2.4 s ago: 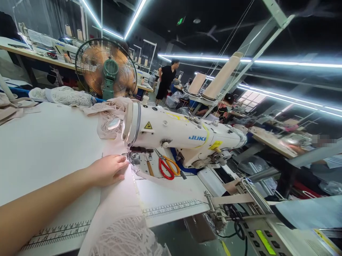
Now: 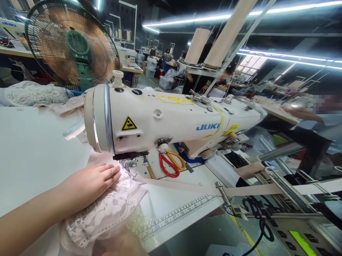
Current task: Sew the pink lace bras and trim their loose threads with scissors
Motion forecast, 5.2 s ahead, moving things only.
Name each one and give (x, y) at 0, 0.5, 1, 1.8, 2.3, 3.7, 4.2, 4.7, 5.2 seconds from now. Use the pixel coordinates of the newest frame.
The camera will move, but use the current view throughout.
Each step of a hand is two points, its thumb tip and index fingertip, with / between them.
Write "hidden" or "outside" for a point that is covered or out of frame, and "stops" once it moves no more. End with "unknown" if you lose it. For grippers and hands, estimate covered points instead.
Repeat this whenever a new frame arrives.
pink lace bra: (107, 206) (104, 200) (104, 193) (88, 205) (79, 215) (78, 207) (74, 216) (98, 212) (103, 205)
left hand: (112, 180)/(120, 175) (111, 167)/(117, 166) (98, 200)/(107, 180) (111, 209)/(127, 200) (107, 191)/(122, 191) (99, 177)/(107, 179) (105, 163)/(95, 174) (104, 182)/(111, 179) (110, 175)/(113, 175)

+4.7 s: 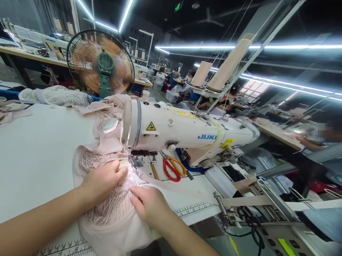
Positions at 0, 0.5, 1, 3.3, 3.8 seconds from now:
pink lace bra: (110, 199) (113, 195) (113, 195) (118, 175) (116, 169)
left hand: (116, 175)/(121, 174) (122, 169)/(124, 171) (125, 161)/(123, 167) (108, 156)/(113, 151) (127, 239)/(135, 215)
right hand: (132, 199)/(130, 199) (133, 194)/(131, 184) (133, 191)/(131, 183) (138, 193)/(133, 187) (151, 220)/(143, 217)

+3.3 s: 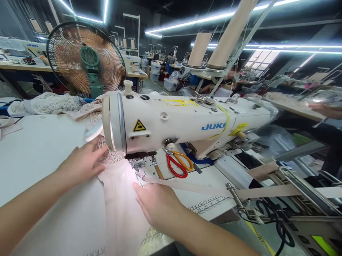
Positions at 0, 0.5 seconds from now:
left hand: (105, 163)/(109, 156) (135, 249)/(141, 221)
right hand: (141, 199)/(136, 192) (159, 225)/(150, 223)

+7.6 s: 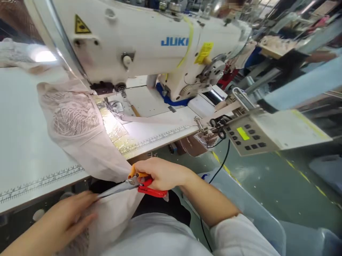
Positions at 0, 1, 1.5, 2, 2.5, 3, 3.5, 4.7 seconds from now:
pink lace bra: (110, 220) (119, 210) (119, 213) (117, 217) (110, 212) (110, 218) (116, 220) (117, 210)
red and orange scissors: (136, 183) (112, 171) (107, 174) (104, 180) (149, 196) (139, 196) (150, 190) (174, 166)
left hand: (102, 215)/(109, 199) (120, 187)/(113, 193) (121, 183)/(121, 181) (119, 185)/(120, 187) (112, 184)/(113, 190) (117, 186)/(114, 194) (117, 198)/(126, 201) (89, 216)/(96, 225)
right hand: (143, 186)/(137, 184) (125, 180)/(130, 170) (123, 182)/(127, 172) (123, 182)/(127, 174) (152, 208)/(159, 196) (134, 218)/(149, 201) (131, 206)/(148, 192) (161, 169)/(166, 173)

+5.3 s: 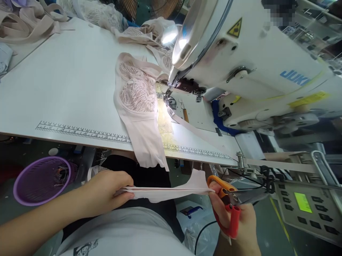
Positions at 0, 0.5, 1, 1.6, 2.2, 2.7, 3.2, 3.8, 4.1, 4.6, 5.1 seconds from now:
pink lace bra: (152, 193) (153, 194) (140, 197) (133, 191) (135, 197) (145, 197) (156, 204) (156, 204) (153, 200) (144, 199) (134, 206)
red and orange scissors: (230, 201) (212, 187) (160, 192) (166, 191) (170, 195) (171, 199) (183, 195) (182, 194) (186, 186) (163, 188) (159, 186)
left hand: (130, 191)/(130, 194) (136, 187)/(132, 196) (131, 184)/(132, 190) (107, 175)/(117, 175) (118, 175)/(125, 159) (137, 171)/(142, 159) (144, 181)/(157, 171) (143, 183)/(161, 171) (142, 178)/(154, 168) (137, 176)/(134, 180) (128, 185)/(124, 189)
right hand: (209, 189)/(211, 197) (199, 179)/(200, 173) (157, 195)/(165, 193) (157, 193)/(165, 195) (160, 200)/(170, 201) (165, 205)/(171, 202) (182, 225)/(192, 196) (181, 222)/(192, 199) (174, 213)/(172, 184) (145, 194)/(153, 188) (139, 209)/(150, 192)

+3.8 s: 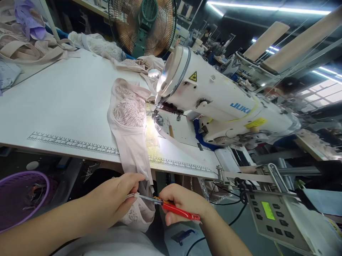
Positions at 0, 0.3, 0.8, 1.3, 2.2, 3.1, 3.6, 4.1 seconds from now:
pink lace bra: (138, 213) (136, 210) (127, 210) (117, 217) (110, 217) (117, 214) (119, 213) (93, 201)
red and orange scissors: (165, 205) (167, 195) (147, 199) (142, 196) (137, 197) (143, 200) (140, 199) (131, 206)
left hand: (128, 194)/(145, 181) (128, 189)/(139, 179) (122, 186)/(120, 190) (113, 195)/(109, 199) (103, 191)/(108, 189) (113, 190)/(111, 188) (117, 190)/(115, 202) (75, 181)/(70, 191)
right hand: (161, 232)/(174, 211) (153, 220)/(155, 195) (129, 206)/(138, 200) (122, 219)/(134, 203) (117, 207)/(131, 203) (124, 206)/(135, 204) (121, 206)/(133, 202) (114, 214)/(120, 197)

